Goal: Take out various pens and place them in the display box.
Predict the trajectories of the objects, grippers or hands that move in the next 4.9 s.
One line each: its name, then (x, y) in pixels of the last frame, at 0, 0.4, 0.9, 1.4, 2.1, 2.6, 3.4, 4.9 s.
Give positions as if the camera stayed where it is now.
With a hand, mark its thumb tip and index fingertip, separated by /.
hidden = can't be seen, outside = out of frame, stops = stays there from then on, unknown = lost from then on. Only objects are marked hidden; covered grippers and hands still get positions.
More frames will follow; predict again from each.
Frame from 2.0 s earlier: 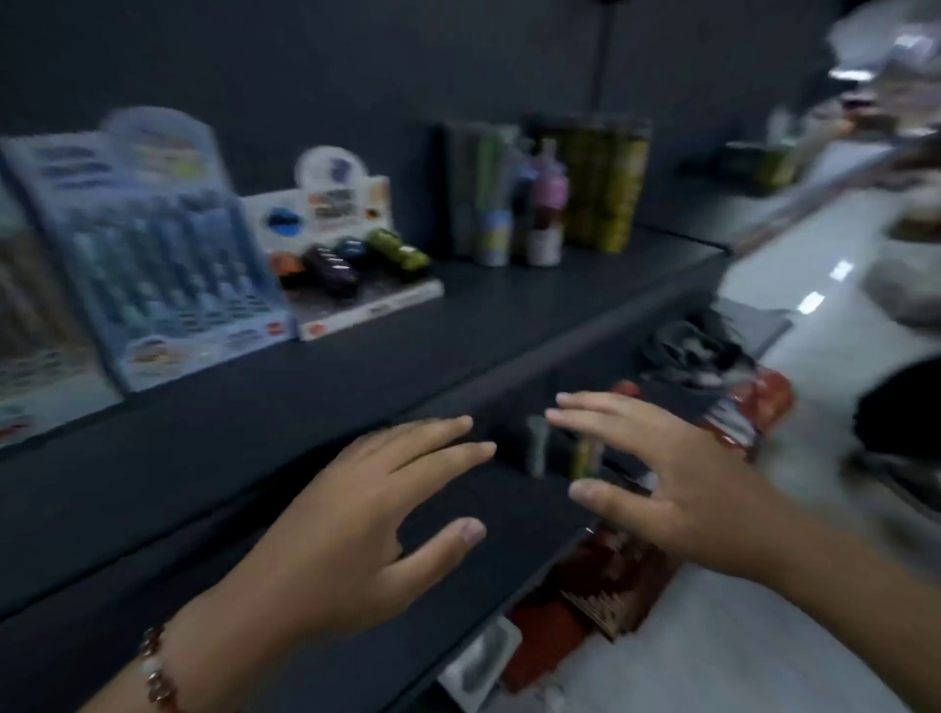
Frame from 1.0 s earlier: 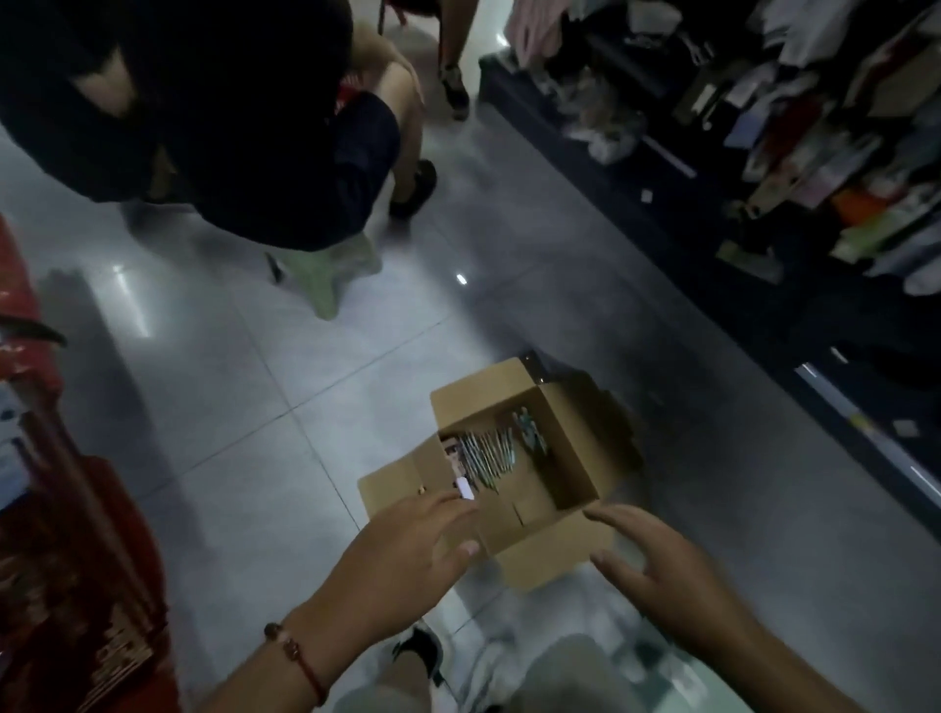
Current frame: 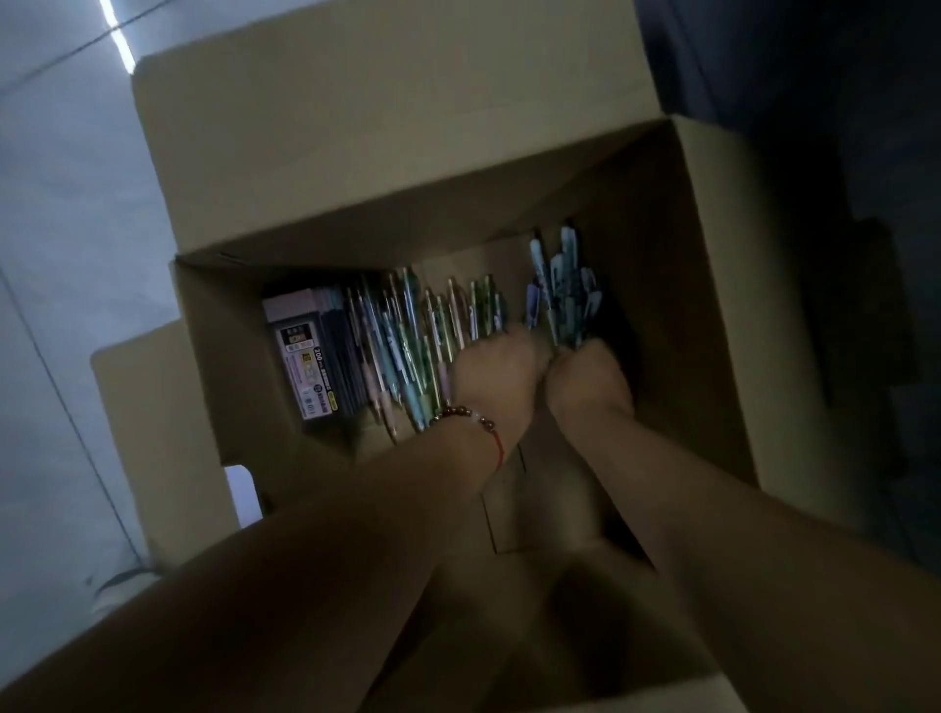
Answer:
lavender blue pen: (532, 307) (484, 321) (449, 314) (373, 298) hidden hidden hidden hidden
left hand: (507, 390)/(509, 384) (500, 354)/(512, 376) (465, 325)/(482, 347) (426, 333)/(461, 393) unknown
right hand: (562, 349)/(572, 348) (543, 358)/(548, 349) (515, 289)/(524, 312) (344, 431)/(358, 508) unknown

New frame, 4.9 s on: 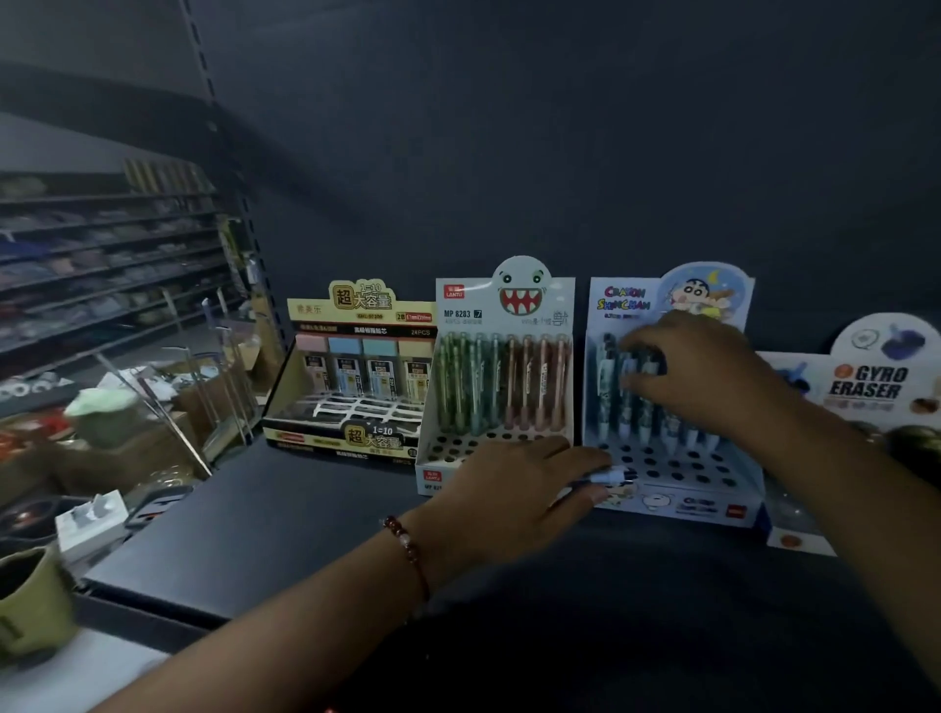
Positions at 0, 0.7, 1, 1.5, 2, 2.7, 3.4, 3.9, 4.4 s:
lavender blue pen: hidden (712, 338) (740, 397) (714, 397) (704, 399) (703, 411) stops
mint green pen: hidden hidden hidden hidden hidden (626, 408) (685, 384) (642, 387) (630, 398)
lavender blue pen: (595, 479) (642, 471) (637, 486) (628, 474) (626, 459) (603, 400) (606, 452) (645, 502) (641, 503)
left hand: (603, 480)/(604, 452) (657, 470)/(664, 445) (650, 488)/(661, 463) (642, 480)/(649, 460) (640, 465)/(651, 453) (613, 412)/(630, 423) (623, 456)/(636, 435) (652, 505)/(677, 485) (648, 505)/(673, 487)
right hand: (618, 374)/(621, 340) (742, 275)/(752, 250) (772, 338)/(776, 318) (721, 363)/(719, 333) (710, 375)/(713, 349) (624, 426)/(619, 402) (728, 345)/(718, 337) (648, 352)/(641, 347) (632, 360)/(631, 354)

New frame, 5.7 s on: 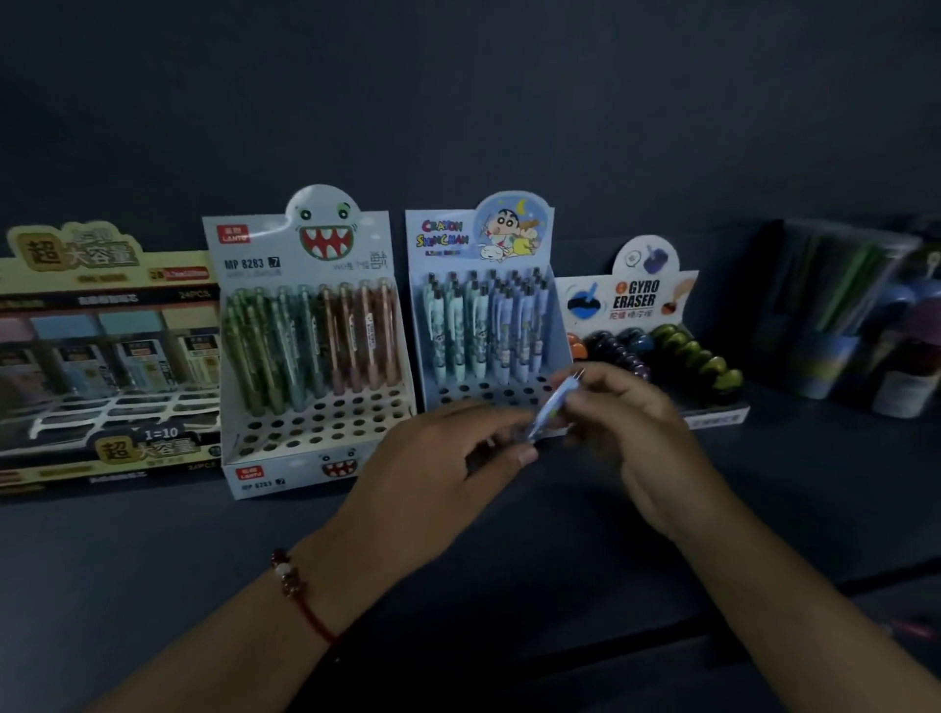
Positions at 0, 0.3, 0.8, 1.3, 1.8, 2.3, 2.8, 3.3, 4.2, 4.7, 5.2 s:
lavender blue pen: (551, 407) (590, 324) (561, 318) (536, 331) stops
left hand: (533, 450)/(545, 414) (554, 496)/(561, 427) (532, 476)/(538, 418) (524, 472)/(536, 417) (575, 511)/(594, 439) unknown
right hand: (564, 395)/(549, 391) (628, 284)/(611, 270) (578, 275)/(573, 261) (542, 304)/(534, 294) (595, 362)/(588, 319) unknown

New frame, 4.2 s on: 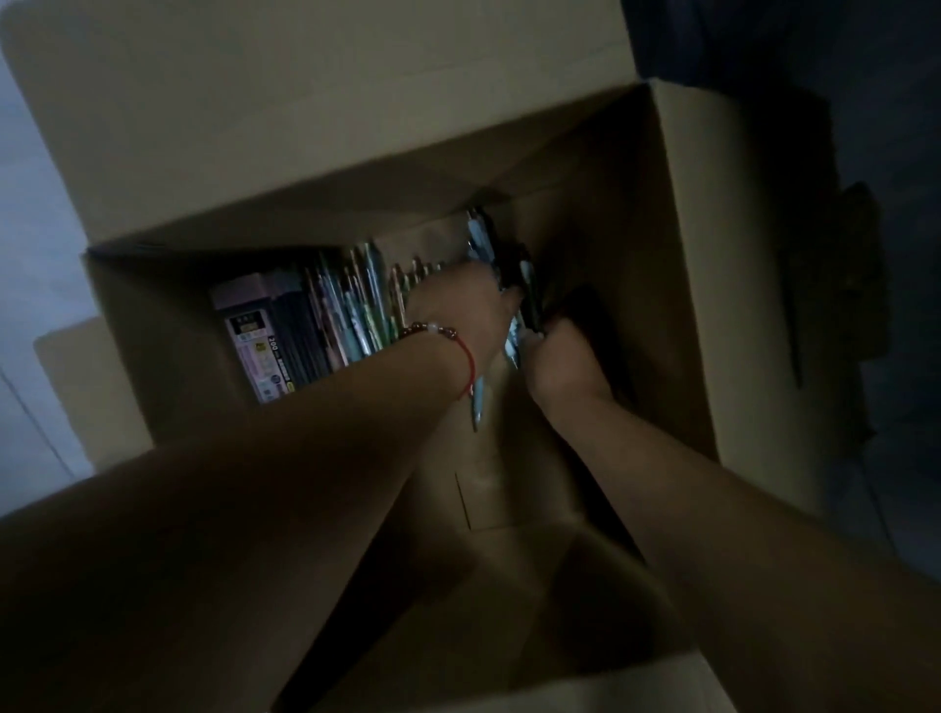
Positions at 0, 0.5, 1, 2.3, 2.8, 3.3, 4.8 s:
mint green pen: (529, 301) (548, 329) hidden hidden hidden hidden hidden
left hand: (518, 279)/(483, 302) (438, 323)/(441, 369) unknown
right hand: (524, 327)/(531, 331) (526, 364)/(546, 376) unknown

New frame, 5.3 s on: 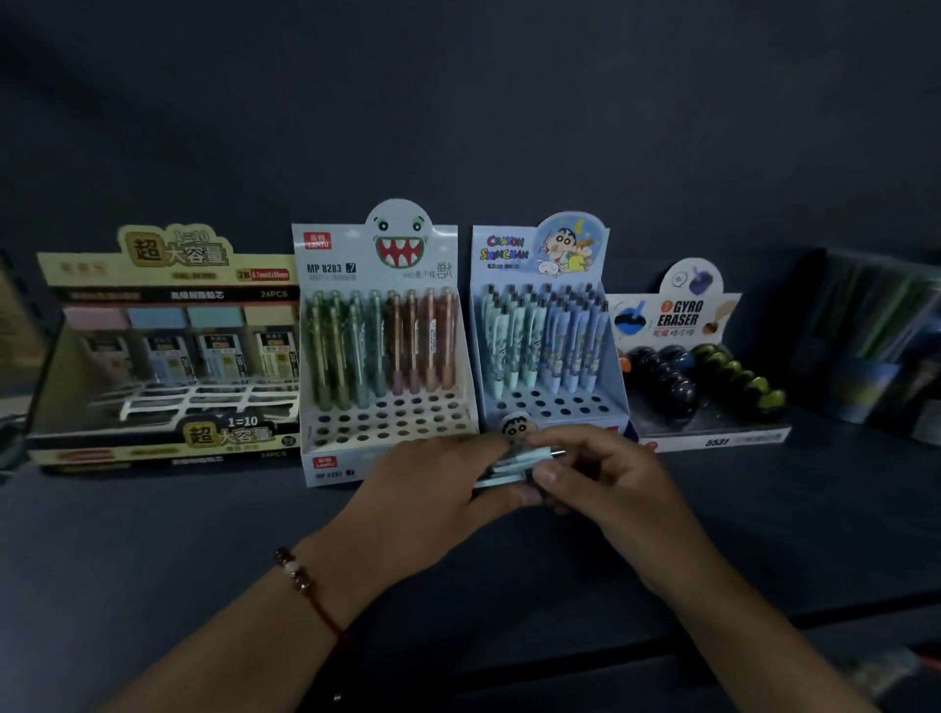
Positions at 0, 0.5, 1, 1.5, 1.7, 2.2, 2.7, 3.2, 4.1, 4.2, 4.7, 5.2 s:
mint green pen: (518, 462) (522, 464) (588, 406) (539, 340) (531, 346) (526, 355) stops
mint green pen: (501, 478) (499, 485) (489, 465) (478, 453) (478, 445) (484, 446) (488, 445) (480, 428) (567, 422) (567, 410) (574, 323) (562, 344)
mint green pen: hidden hidden hidden hidden hidden hidden hidden (487, 434) (492, 449) (480, 442) (466, 417) (476, 427)
left hand: (540, 498)/(530, 458) (540, 502)/(523, 478) (524, 479)/(511, 478) (511, 455)/(479, 492) (500, 446)/(471, 481) (504, 450)/(477, 478) (509, 449)/(485, 478) (500, 436)/(498, 453) (517, 456)/(530, 414) (507, 445)/(522, 408) (479, 427)/(486, 416) (495, 428)/(503, 416)
right hand: (539, 470)/(526, 446) (554, 459)/(540, 446) (649, 363)/(642, 369) (552, 300)/(560, 282) (540, 307)/(548, 287) (532, 328)/(543, 306) (519, 341)/(527, 321) (526, 400)/(514, 377) (611, 411)/(600, 394) (635, 389)/(628, 375) (615, 263)/(618, 262) (584, 296)/(589, 280)

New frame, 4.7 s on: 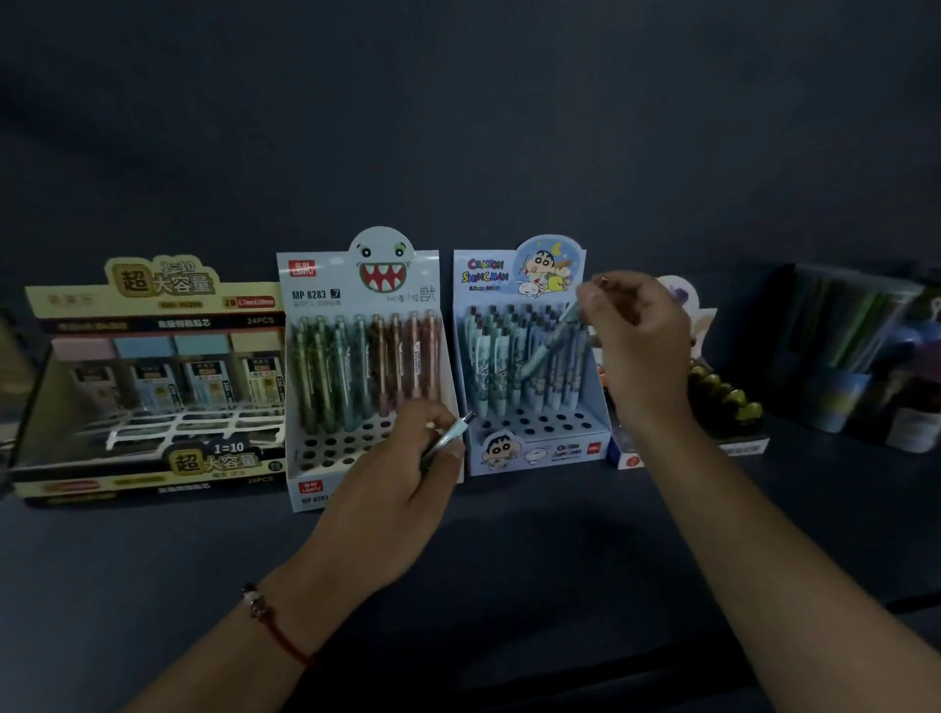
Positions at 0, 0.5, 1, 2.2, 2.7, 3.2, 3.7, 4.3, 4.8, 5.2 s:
mint green pen: (551, 341) (541, 362) (537, 368) (517, 372) (521, 370) (521, 370) (521, 370) hidden hidden hidden
mint green pen: (447, 437) (457, 446) (459, 451) (459, 450) (469, 460) (502, 507) (575, 449) (508, 369) (486, 376) (485, 381)
left hand: (460, 447)/(466, 435) (475, 447)/(483, 435) (479, 449)/(487, 438) (478, 449)/(488, 438) (489, 467)/(491, 454) (519, 526)/(525, 507) (505, 487)/(517, 470) (492, 510)/(510, 453) stops
right hand: (587, 283)/(591, 282) (560, 315)/(564, 300) (549, 328)/(553, 312) (520, 356)/(524, 332) (519, 489)/(508, 451) (527, 514)/(515, 488) (627, 430)/(619, 404) (525, 338)/(515, 312) (487, 351)/(488, 332) (485, 356)/(488, 334)

